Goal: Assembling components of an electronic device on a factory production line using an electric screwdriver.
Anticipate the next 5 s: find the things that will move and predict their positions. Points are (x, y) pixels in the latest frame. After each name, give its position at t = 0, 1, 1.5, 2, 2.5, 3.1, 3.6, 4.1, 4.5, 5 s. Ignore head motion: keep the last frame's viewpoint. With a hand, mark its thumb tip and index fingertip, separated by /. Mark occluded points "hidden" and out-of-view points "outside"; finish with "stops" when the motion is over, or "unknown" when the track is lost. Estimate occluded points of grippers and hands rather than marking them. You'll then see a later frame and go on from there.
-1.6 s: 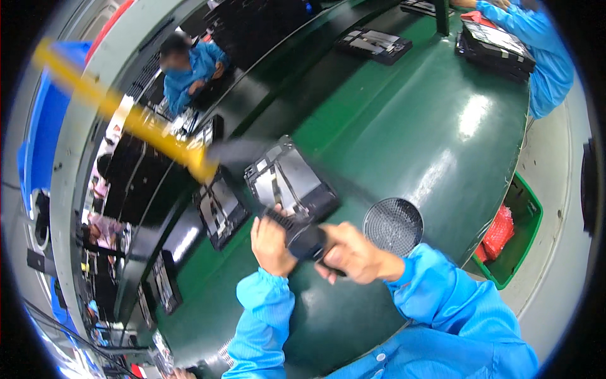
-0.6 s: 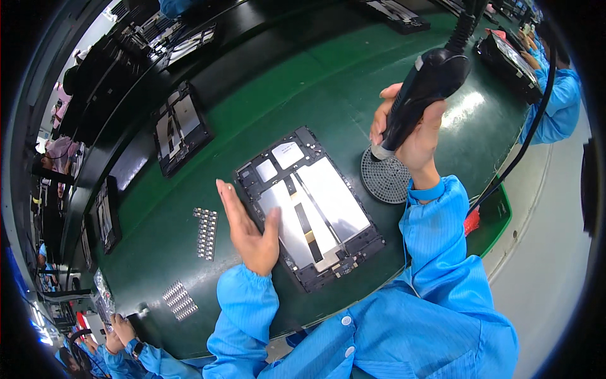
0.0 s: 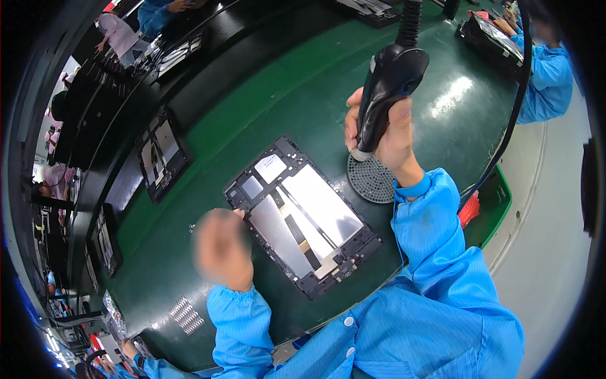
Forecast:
black electric screwdriver: (386, 95) (239, 191) (213, 196) (200, 201) (205, 221) (396, 102) (408, 95) (396, 103) (410, 122) (224, 162)
narrow strip of small metal clips: (196, 256) (196, 256) (196, 256) (196, 256) (196, 256) (218, 253) (223, 243) stops
left hand: (231, 222)/(227, 213) (257, 227)/(254, 226) (259, 226)/(255, 229) (258, 226)/(256, 228) (195, 226)/(194, 223) (223, 237)/(214, 229) (229, 235)/(223, 237) (236, 240)/(230, 242) (269, 254)/(262, 246) (270, 248)/(266, 242)
right hand: (410, 100)/(348, 101) (259, 228)/(216, 195) (224, 219)/(197, 200) (206, 224)/(193, 207) (212, 250)/(201, 225) (336, 143)/(352, 109) (346, 124)/(359, 104) (336, 138)/(352, 126) (347, 143)/(364, 112) (206, 217)/(202, 192)

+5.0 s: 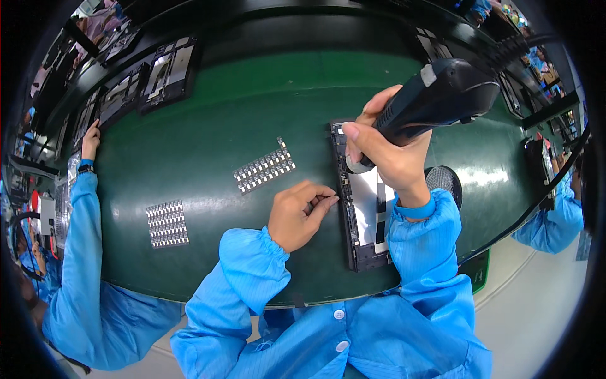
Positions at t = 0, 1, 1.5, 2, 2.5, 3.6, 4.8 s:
black electric screwdriver: (428, 106) (420, 112) (495, 171) (448, 167) (393, 164) (526, 178) (516, 183)
open tablet with black frame and silver panels: (371, 196) (371, 196) (384, 188) (278, 51) (219, 54) stops
open tablet with black frame and silver panels: (434, 47) (434, 47) (434, 47) (434, 47) (434, 47) (390, 173) (376, 189)
left hand: (332, 202)/(331, 194) (319, 192)/(322, 187) (372, 266)/(382, 247) (276, 80)/(278, 73) (391, 86)/(385, 55) (333, 246)/(354, 225) (317, 206)/(319, 196)
right hand: (346, 130)/(368, 107) (337, 136)/(360, 116) (448, 158)/(468, 147) (401, 174)/(414, 160) (394, 187)/(402, 160) (496, 163)/(502, 162) (482, 166)/(497, 158)

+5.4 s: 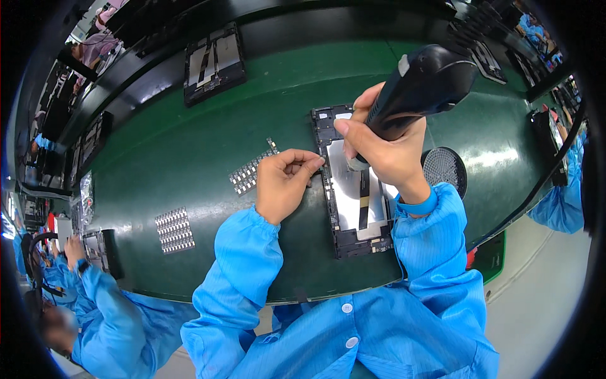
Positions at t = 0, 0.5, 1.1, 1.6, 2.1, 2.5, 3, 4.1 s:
black electric screwdriver: (415, 97) (415, 90) (390, 87) (375, 86) (519, 136) (516, 147) (505, 140) (433, 94)
narrow strip of small metal clips: (250, 172) (250, 172) (250, 172) (264, 166) (270, 166) (262, 179) (252, 177) (252, 177)
left hand: (319, 161)/(318, 159) (329, 158)/(322, 155) (329, 158)/(322, 161) (266, 141)/(266, 133) (282, 153)/(266, 135) (288, 162)/(282, 152) (299, 172)/(298, 173) (301, 195)/(301, 188)
right hand: (340, 125)/(354, 103) (337, 116)/(357, 89) (314, 120)/(329, 95) (298, 133)/(308, 110) (460, 139)/(478, 114) (472, 134)/(485, 130) (463, 132)/(474, 131) (346, 122)/(364, 101)

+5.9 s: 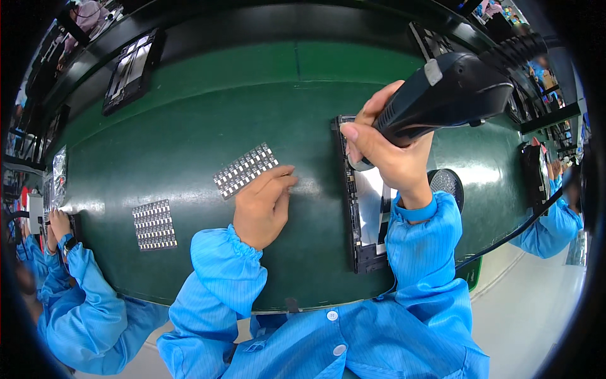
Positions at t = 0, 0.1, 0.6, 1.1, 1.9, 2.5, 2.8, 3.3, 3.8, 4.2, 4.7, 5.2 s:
black electric screwdriver: (436, 102) (436, 104) (496, 156) (473, 178) (418, 177) (419, 179) (422, 172) (494, 176) (506, 174) (499, 173) (499, 175) (500, 183)
open tablet with black frame and silver panels: (373, 195) (373, 195) (383, 185) (314, 57) (179, 54) stops
open tablet with black frame and white rim: (431, 43) (431, 43) (431, 43) (431, 43) (431, 43) (429, 56) (413, 61) (374, 152) (364, 184) (372, 181) (365, 184) (365, 184)
left hand: (282, 185)/(292, 177) (286, 190)/(294, 180) (373, 269)/(383, 247) (306, 103)/(300, 78) (363, 94)/(376, 75) (385, 66)/(403, 51) (362, 75)/(382, 53) (318, 220)/(340, 192) (334, 270)/(345, 245) (344, 254)/(357, 245) (322, 223)/(330, 218) (294, 212)/(292, 208)
right hand: (345, 129)/(368, 107) (344, 131)/(365, 107) (443, 148)/(462, 128) (427, 179)/(446, 158) (433, 200)/(395, 173) (431, 203)/(412, 173) (433, 196)/(413, 171) (508, 185)/(471, 165) (518, 191)/(486, 151) (513, 192)/(478, 153) (510, 192)/(473, 155) (513, 200)/(481, 156)

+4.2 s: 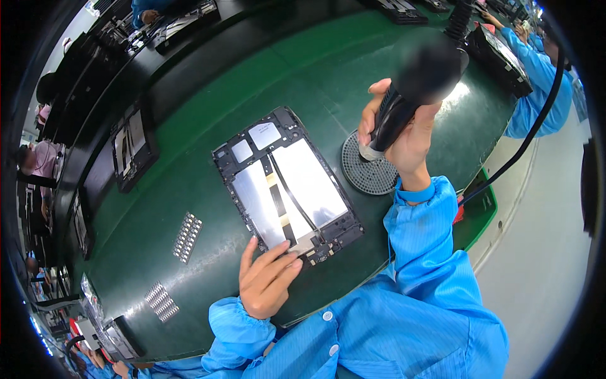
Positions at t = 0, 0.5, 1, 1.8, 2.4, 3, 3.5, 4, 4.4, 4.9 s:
black electric screwdriver: (409, 93) (409, 96) (415, 104) (242, 114) (212, 117) (210, 124) (215, 125) (440, 91) (430, 95) (421, 95)
narrow strip of small metal clips: (187, 237) (187, 237) (187, 237) (187, 237) (187, 237) (187, 237) (187, 237) (203, 243) (208, 245) (211, 242)
left hand: (294, 269)/(294, 259) (255, 254)/(253, 248) (235, 253)/(231, 251) (242, 191)/(239, 189) (246, 189)/(243, 192) (247, 188)/(245, 190) (243, 193)/(243, 195) (194, 265)/(178, 255) (192, 260)/(186, 263) (235, 257)/(230, 259)
right hand: (443, 104)/(369, 88) (436, 107)/(364, 96) (448, 114)/(371, 90) (199, 175)/(203, 131) (181, 177)/(181, 147) (187, 178)/(187, 152) (186, 173)/(189, 148) (379, 106)/(401, 87) (365, 115)/(386, 94) (356, 117)/(372, 106)

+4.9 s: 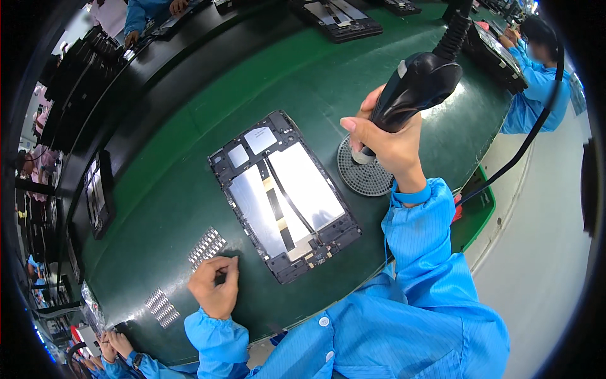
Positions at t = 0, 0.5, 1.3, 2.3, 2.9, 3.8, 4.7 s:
black electric screwdriver: (410, 97) (336, 91) (200, 124) (215, 137) (363, 120) (375, 109) (355, 103)
open tablet with black frame and white rim: (284, 196) (284, 196) (284, 196) (284, 196) (226, 140) (163, 105) (163, 105)
left hand: (232, 263)/(227, 264) (279, 257)/(276, 251) (271, 252)/(267, 246) (264, 255)/(264, 243) (264, 199)/(253, 180) (425, 338)/(421, 335) (407, 331)/(406, 332)
right hand: (345, 122)/(361, 110) (269, 133)/(289, 94) (179, 172)/(183, 149) (189, 176)/(188, 152) (304, 146)/(321, 117) (321, 141)/(335, 115) (312, 145)/(322, 111)

